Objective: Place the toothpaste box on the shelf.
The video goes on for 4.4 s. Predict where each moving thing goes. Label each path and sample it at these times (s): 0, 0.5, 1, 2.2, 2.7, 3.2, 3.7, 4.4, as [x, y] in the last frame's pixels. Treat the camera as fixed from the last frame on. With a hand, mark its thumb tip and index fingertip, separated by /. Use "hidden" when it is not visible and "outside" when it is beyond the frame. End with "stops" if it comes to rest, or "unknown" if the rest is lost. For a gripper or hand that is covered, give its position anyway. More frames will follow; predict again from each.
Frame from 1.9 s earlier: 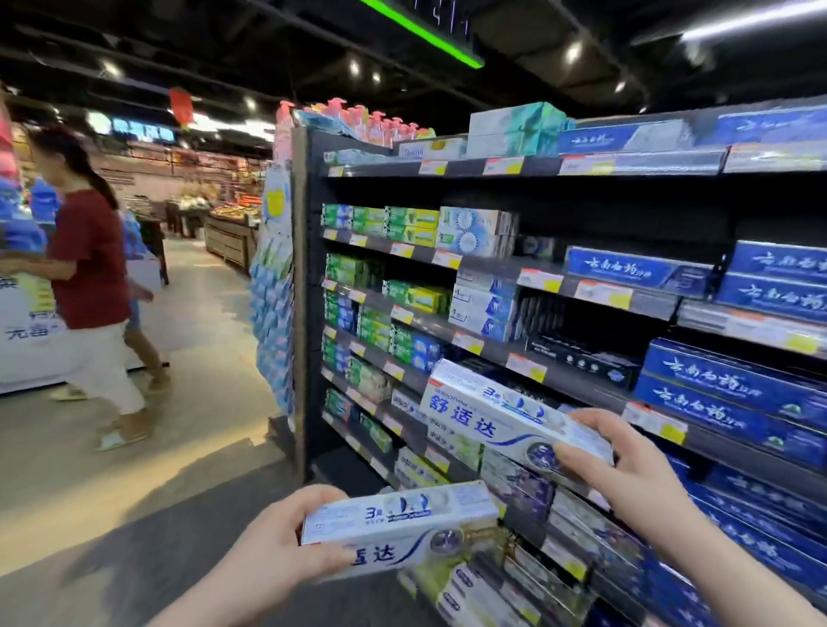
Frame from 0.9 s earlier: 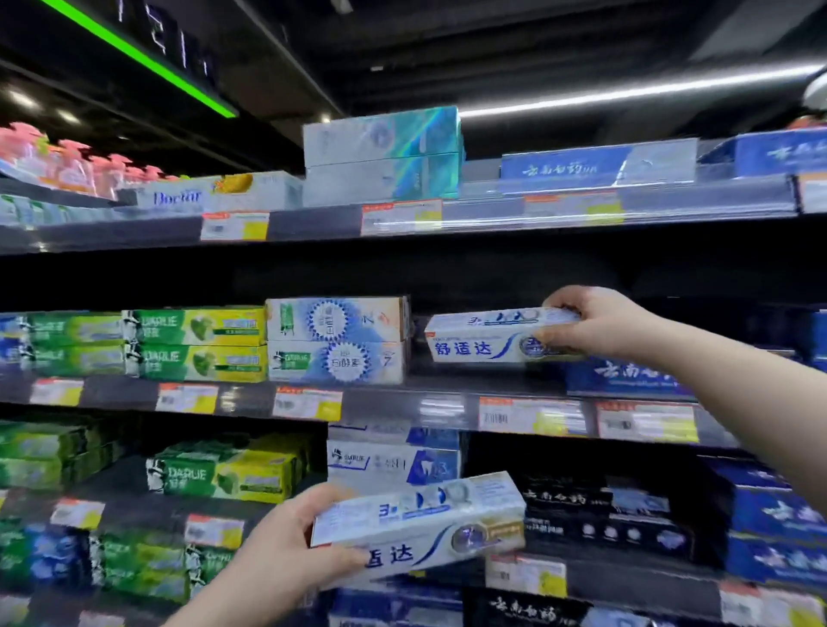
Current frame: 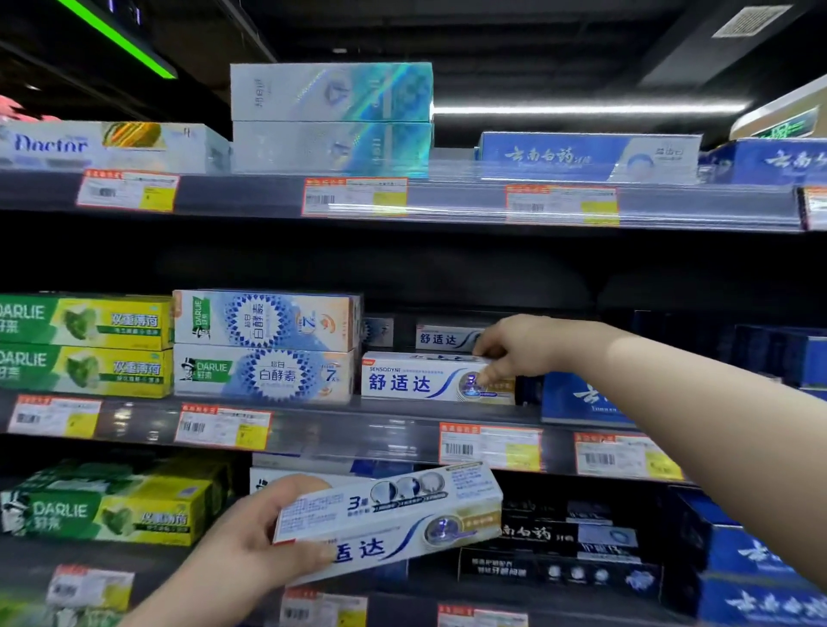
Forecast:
white Sensodyne toothpaste box: [389, 520] [448, 370] [451, 321] [445, 338] [443, 339] [436, 340] [436, 340] hidden
left hand: [343, 592]/[347, 505] [401, 393]/[399, 348] [418, 319]/[417, 292] [402, 356]/[407, 308] [402, 352]/[409, 301] [417, 352]/[414, 287] outside/[648, 558] unknown
right hand: [471, 381]/[475, 360] [558, 313]/[560, 306] [602, 330]/[600, 322] [493, 358]/[500, 318] [495, 365]/[498, 316] [501, 351]/[511, 295] [750, 589]/[744, 497] unknown

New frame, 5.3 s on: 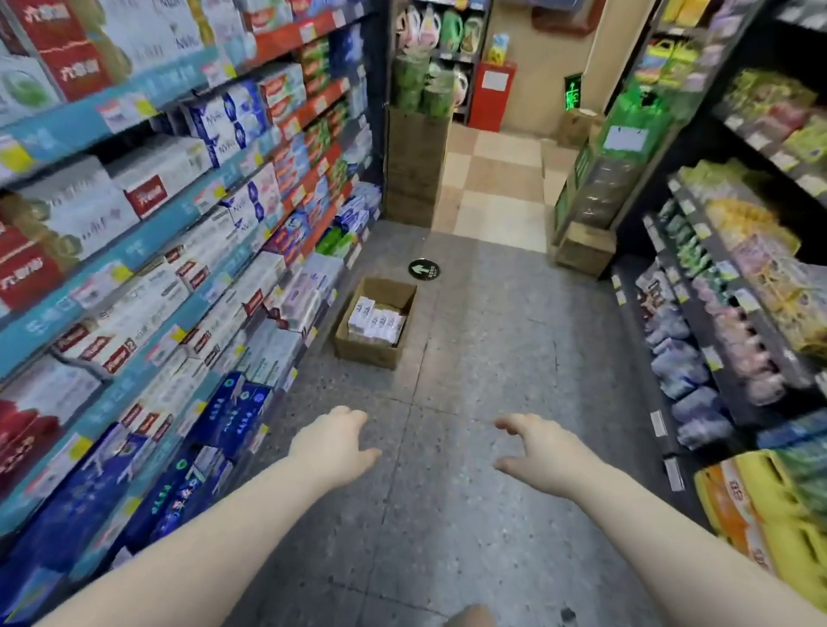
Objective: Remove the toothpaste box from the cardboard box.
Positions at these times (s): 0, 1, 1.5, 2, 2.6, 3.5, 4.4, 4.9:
white Sensodyne toothpaste box: hidden [366, 311] [366, 311] [366, 311] [366, 311] [374, 297] [357, 267] [346, 195]
white Sensodyne toothpaste box: hidden [359, 307] [359, 307] [359, 307] [359, 307] [359, 307] [368, 292] [362, 226]
left hand: [383, 446]/[366, 417] [387, 266]/[369, 272] [371, 231]/[359, 238] [377, 263]/[369, 272] [374, 311]/[365, 315] [357, 319]/[347, 319] [374, 303]/[362, 306] [374, 239]/[364, 239]
right hand: [490, 457]/[492, 417] [459, 215]/[452, 213] [411, 204]/[405, 206] [385, 246]/[378, 249] [377, 300]/[366, 299] [386, 291]/[380, 289] [370, 260]/[363, 260] [358, 189]/[348, 184]

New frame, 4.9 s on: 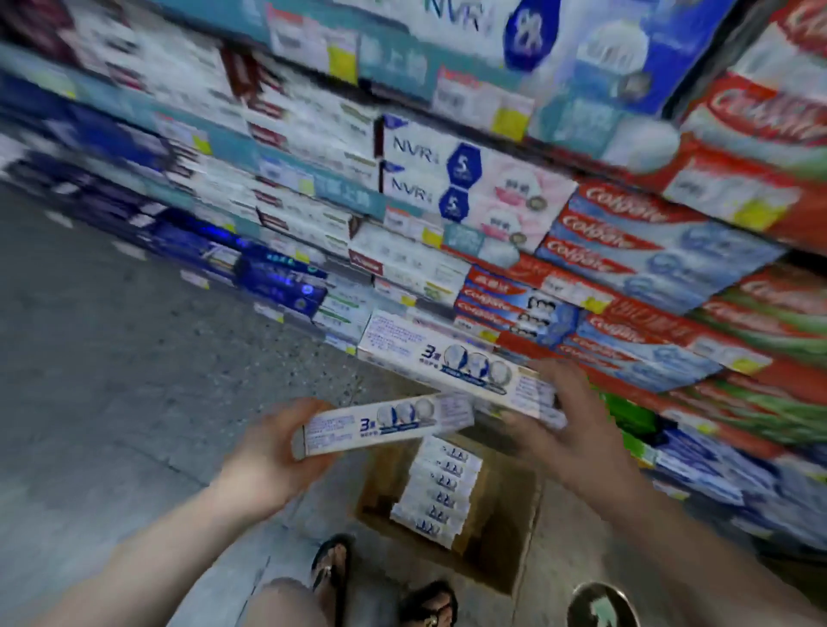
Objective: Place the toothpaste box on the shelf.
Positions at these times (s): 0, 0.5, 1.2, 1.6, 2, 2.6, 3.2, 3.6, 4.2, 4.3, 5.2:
white Sensodyne toothpaste box: [461, 368] outside hidden hidden hidden hidden hidden hidden hidden hidden outside
white Sensodyne toothpaste box: [385, 423] outside hidden hidden hidden hidden hidden outside hidden hidden outside
left hand: [337, 456]/[340, 424] outside unknown

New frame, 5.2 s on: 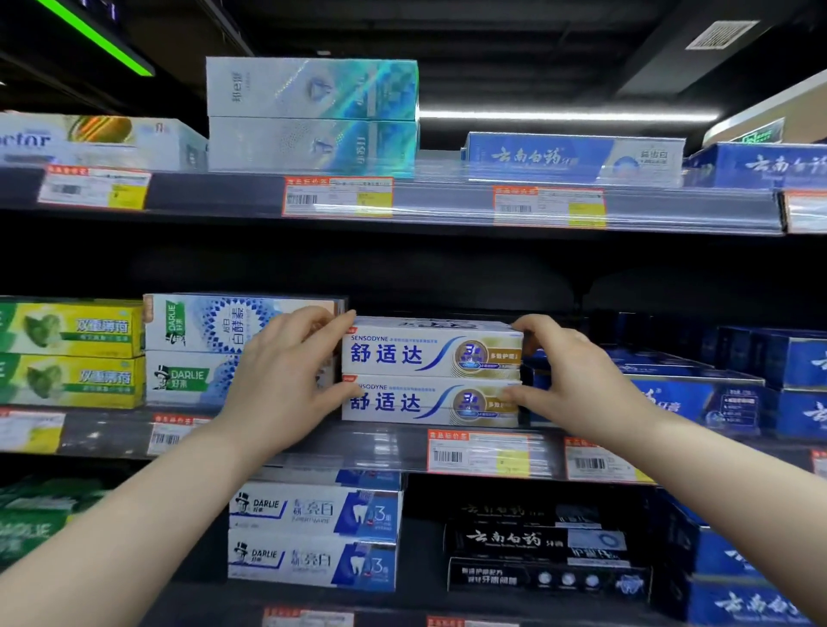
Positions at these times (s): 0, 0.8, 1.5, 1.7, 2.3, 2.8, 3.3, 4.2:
left hand: [362, 387]/[348, 317] [347, 397]/[358, 332] [352, 395]/[361, 341] [361, 385]/[370, 315] [359, 378]/[362, 326] [387, 386]/[376, 330] outside/[668, 602] unknown
right hand: [496, 391]/[505, 324] [506, 405]/[493, 330] [502, 380]/[482, 320] [500, 382]/[490, 304] [495, 382]/[496, 319] [504, 390]/[509, 310] outside unknown

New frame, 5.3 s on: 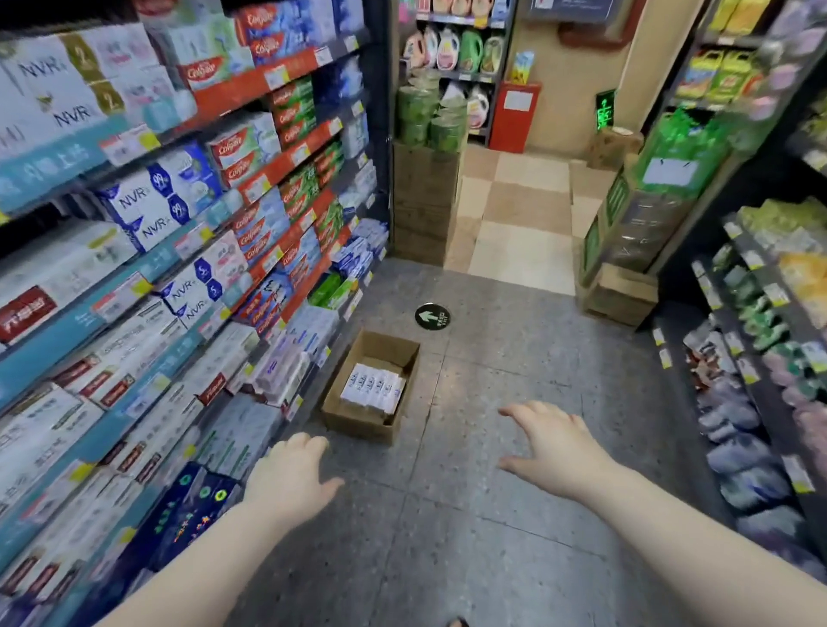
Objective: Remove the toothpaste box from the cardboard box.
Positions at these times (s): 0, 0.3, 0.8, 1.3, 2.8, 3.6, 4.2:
white Sensodyne toothpaste box: [354, 381] [354, 381] [354, 381] [354, 381] [354, 381] [349, 381] [355, 346]
left hand: [348, 473]/[331, 437] [365, 388]/[347, 370] [366, 291]/[351, 288] [373, 308]/[360, 311] [374, 391]/[361, 392] [367, 393]/[355, 395] [363, 390]/[344, 391]
right hand: [491, 455]/[494, 400] [465, 342]/[460, 311] [422, 264]/[417, 252] [402, 274]/[390, 275] [361, 377]/[358, 369] [360, 373]/[351, 365] [371, 342]/[366, 336]

